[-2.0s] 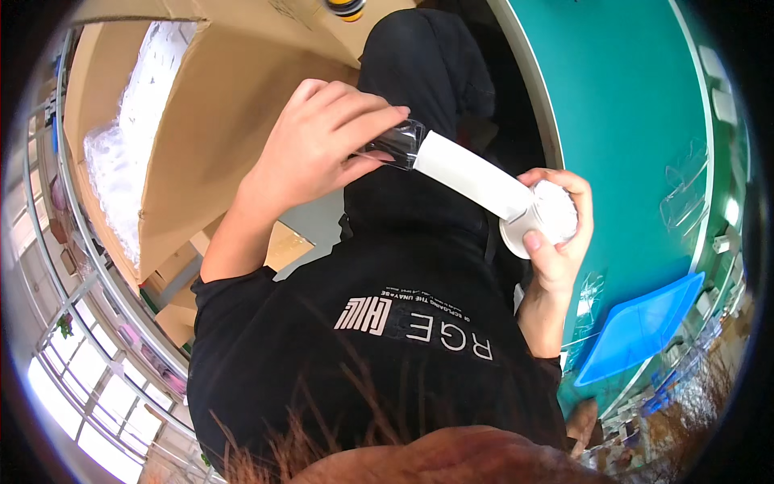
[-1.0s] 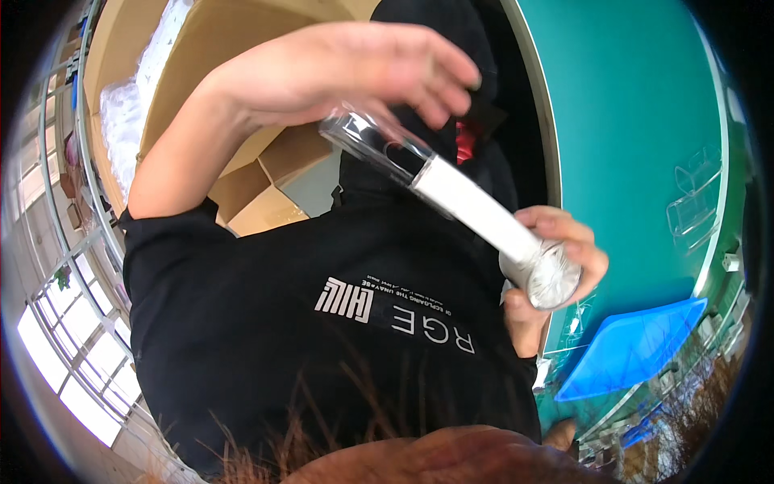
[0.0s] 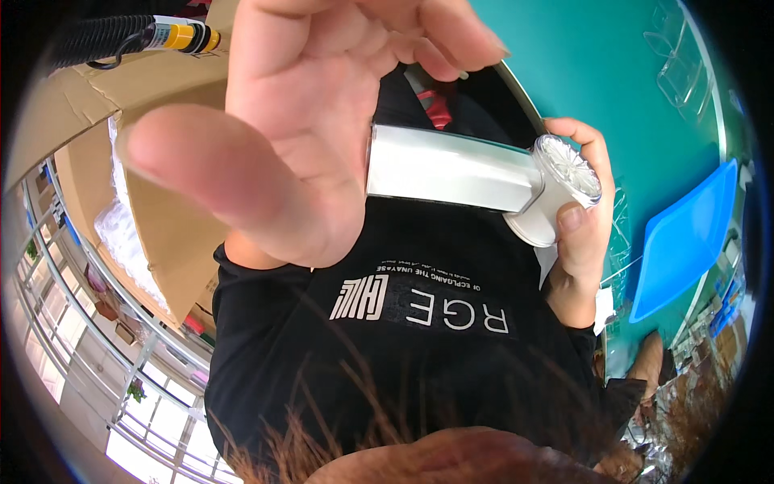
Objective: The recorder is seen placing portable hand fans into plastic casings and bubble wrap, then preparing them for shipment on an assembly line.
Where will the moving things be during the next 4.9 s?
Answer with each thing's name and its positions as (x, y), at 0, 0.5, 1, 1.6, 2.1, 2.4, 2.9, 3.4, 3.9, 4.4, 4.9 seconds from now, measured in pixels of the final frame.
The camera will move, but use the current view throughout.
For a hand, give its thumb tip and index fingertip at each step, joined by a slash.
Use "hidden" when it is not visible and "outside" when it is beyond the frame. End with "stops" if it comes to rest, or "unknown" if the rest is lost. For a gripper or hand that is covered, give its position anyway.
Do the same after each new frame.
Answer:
white handheld fan: (484, 179) (540, 193) (523, 222) (567, 266) hidden hidden hidden hidden hidden hidden hidden
white handheld fan: hidden hidden hidden hidden hidden hidden hidden (733, 240) (416, 176) (442, 157) (430, 146)
clear plastic casing: (450, 168) (498, 183) (492, 209) (551, 246) hidden hidden hidden hidden hidden hidden hidden
clear plastic casing: hidden hidden hidden (671, 39) (668, 25) (553, 7) (287, 35) (285, 39) (274, 53) (256, 63) (272, 49)
left hand: (121, 243)/outside (348, 357)/(575, 89) (478, 249)/(495, 197) (504, 287)/(543, 221) (678, 50)/(646, 6) (560, 65)/outside (281, 38)/(289, 12) (274, 45)/(277, 8) (306, 42)/(262, 35) (284, 50)/(260, 47) (301, 38)/(271, 27)
right hand: (553, 212)/(550, 120) (559, 184)/(613, 222) (543, 282)/(546, 178) (546, 314)/(575, 228) unknown

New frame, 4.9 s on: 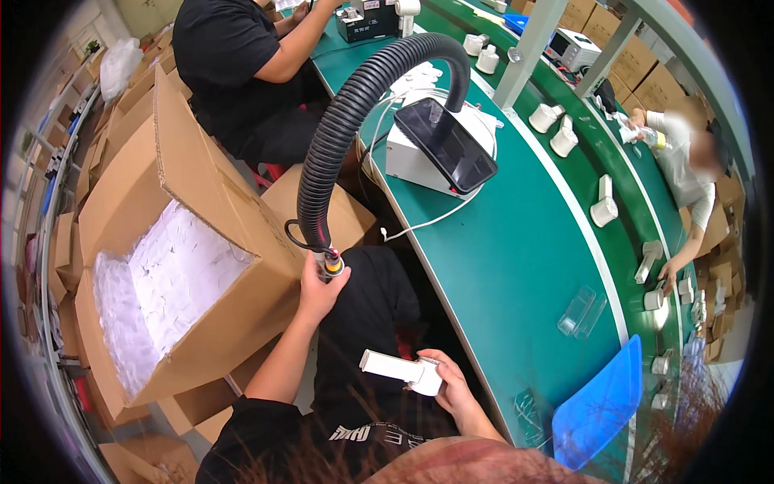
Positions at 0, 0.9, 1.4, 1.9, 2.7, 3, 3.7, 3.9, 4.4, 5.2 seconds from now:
white handheld fan: (406, 370) (344, 272) (357, 368) (394, 377) (477, 419) (515, 428) (637, 277) stops
white handheld fan: (648, 259) (648, 259) (648, 259) (648, 259) (648, 259) (648, 259) (648, 259) (648, 259) (626, 233) (540, 329)
clear plastic casing: (327, 269) (303, 340) (299, 354) (373, 371) (471, 408) (511, 412) (639, 263) (638, 255) stops
clear plastic casing: (577, 311) (577, 311) (577, 311) (577, 311) (577, 311) (577, 311) (568, 291) (468, 310) (314, 268) (333, 286)
left hand: (347, 272)/(333, 252) (312, 336)/(305, 314) (317, 371)/(319, 329) (329, 317)/(380, 317) (450, 426)/(465, 401) (489, 438)/(516, 401) (554, 315)/(554, 285) (460, 314)/(467, 275) (312, 250)/(302, 234) (328, 268)/(332, 253)
right hand: (439, 363)/(420, 353) (346, 298)/(370, 265) (403, 394)/(387, 369) (458, 351)/(418, 344) (490, 427)/(488, 396) (504, 450)/(527, 404) (627, 277)/(645, 277) (641, 266)/(651, 249) (619, 240)/(618, 235) (543, 358)/(564, 320)

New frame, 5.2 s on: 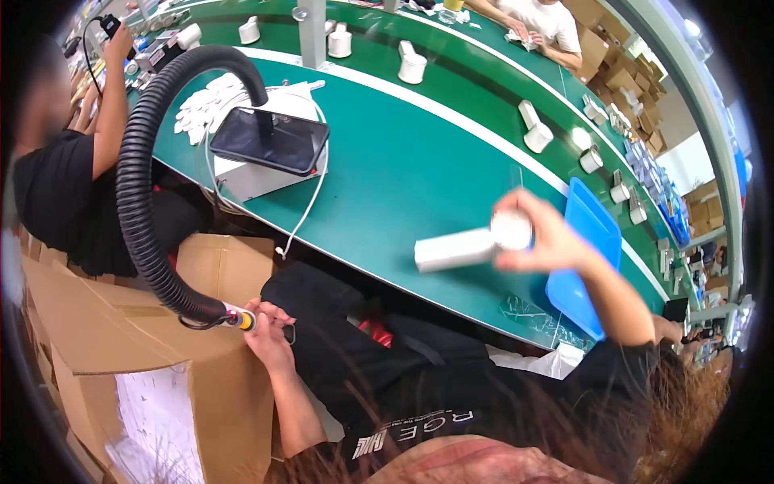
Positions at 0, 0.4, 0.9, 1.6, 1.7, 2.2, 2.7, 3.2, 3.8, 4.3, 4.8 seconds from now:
white handheld fan: (478, 242) (298, 331) (294, 332) (460, 359) (479, 365) (549, 392) (550, 374) (536, 400) (508, 386) (503, 389) (522, 327)
clear plastic casing: (276, 327) (315, 384) (292, 377) (351, 369) (367, 374) (449, 324) (456, 320) (508, 396) (489, 383) (488, 388) (510, 325)
left hand: (261, 314)/(256, 298) (300, 372)/(296, 362) (304, 376)/(285, 363) (369, 389)/(364, 359) (378, 394)/(377, 364) (441, 323)/(442, 283) (457, 322)/(446, 284) (500, 393)/(486, 371) (477, 396)/(487, 371) (484, 405)/(474, 388) (492, 275)/(506, 300)
right hand: (501, 264)/(497, 216) (311, 315)/(311, 314) (322, 350)/(309, 320) (466, 382)/(463, 350) (476, 389)/(471, 358) (526, 416)/(541, 384) (522, 396)/(542, 375) (514, 408)/(525, 373) (507, 409)/(517, 365) (507, 407)/(498, 372) (557, 328)/(517, 320)

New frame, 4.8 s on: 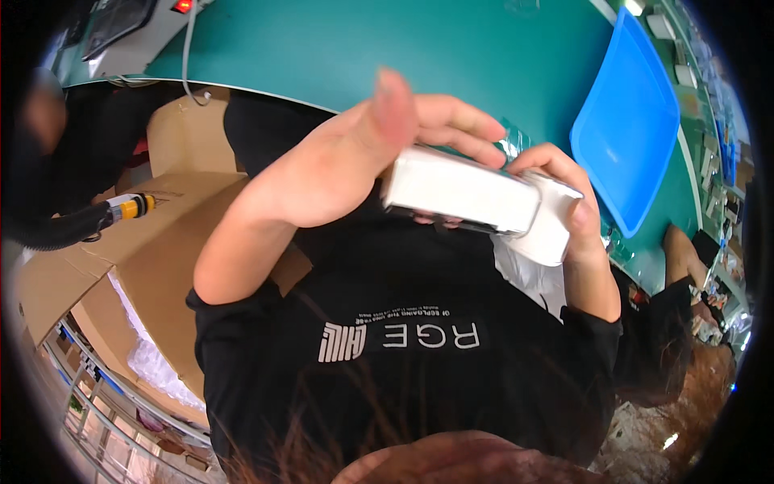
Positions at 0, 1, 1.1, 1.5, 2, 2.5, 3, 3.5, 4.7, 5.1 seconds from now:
white handheld fan: outside outside outside hidden outside (514, 63) (533, 69) (442, 226) (211, 183) (332, 161)
clear plastic casing: outside outside outside outside outside outside (190, 169) (192, 186) (272, 215) (216, 216)
left hand: (356, 73)/(488, 135) (390, 8)/(379, 13) (392, 10)/(382, 20) (388, 23)/(377, 34) (411, 2)/(395, 13) outside (202, 153)/(176, 149) (190, 152)/(171, 156) (273, 201)/(261, 194) (212, 210)/(202, 199)

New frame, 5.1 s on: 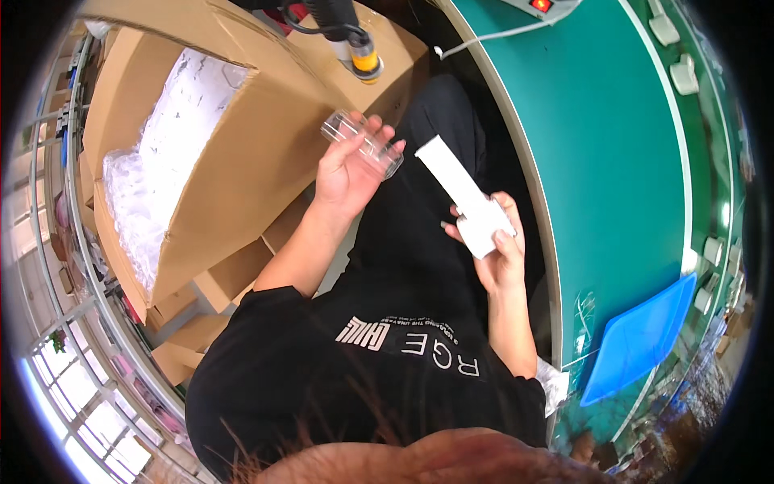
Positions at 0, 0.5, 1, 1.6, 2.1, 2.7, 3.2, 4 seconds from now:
white handheld fan: (468, 200) (462, 256) (514, 257) (524, 262) (535, 288) (521, 329) stops
clear plastic casing: (362, 144) (407, 168) (499, 233) (539, 244) (534, 278) (514, 310) (514, 307) (503, 312)
left hand: (361, 135)/(360, 117) (402, 141)/(398, 112) (492, 334)/(499, 163) (536, 297)/(533, 157) (512, 349)/(574, 251) (516, 326)/(534, 296) (506, 328)/(524, 294) (499, 334)/(513, 302)
right hand: (498, 231)/(492, 193) (455, 294)/(495, 291) (544, 309)/(539, 239) (529, 319)/(560, 267) (535, 321)/(567, 318) (528, 379)/(563, 313) (516, 355)/(559, 301) (520, 347)/(548, 295)

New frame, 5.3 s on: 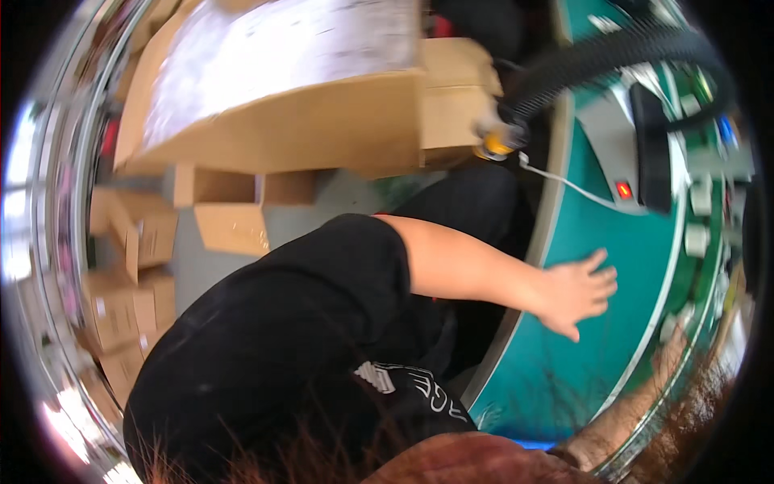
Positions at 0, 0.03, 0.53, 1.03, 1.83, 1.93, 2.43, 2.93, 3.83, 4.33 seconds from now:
bundle of wrapped clear casings: hidden hidden hidden (203, 36) (216, 35) (214, 42) outside (600, 375) (596, 280) (597, 304)
left hand: (576, 342)/(606, 307) (576, 340)/(605, 304) (450, 314)/(457, 294) (191, 62)/(227, 13) (204, 60)/(230, 25) (200, 51)/(227, 13) (147, 126)/(109, 19) (607, 369)/(640, 335) (559, 263)/(568, 310) (621, 301)/(638, 277)
right hand: (670, 336)/(681, 338) (674, 332)/(681, 336) (623, 389)/(646, 389) (531, 400)/(560, 409) (530, 362)/(554, 335) (523, 362)/(547, 338) (284, 380)/(463, 153) (616, 440)/(621, 385) (616, 357)/(622, 359) (623, 311)/(639, 296)

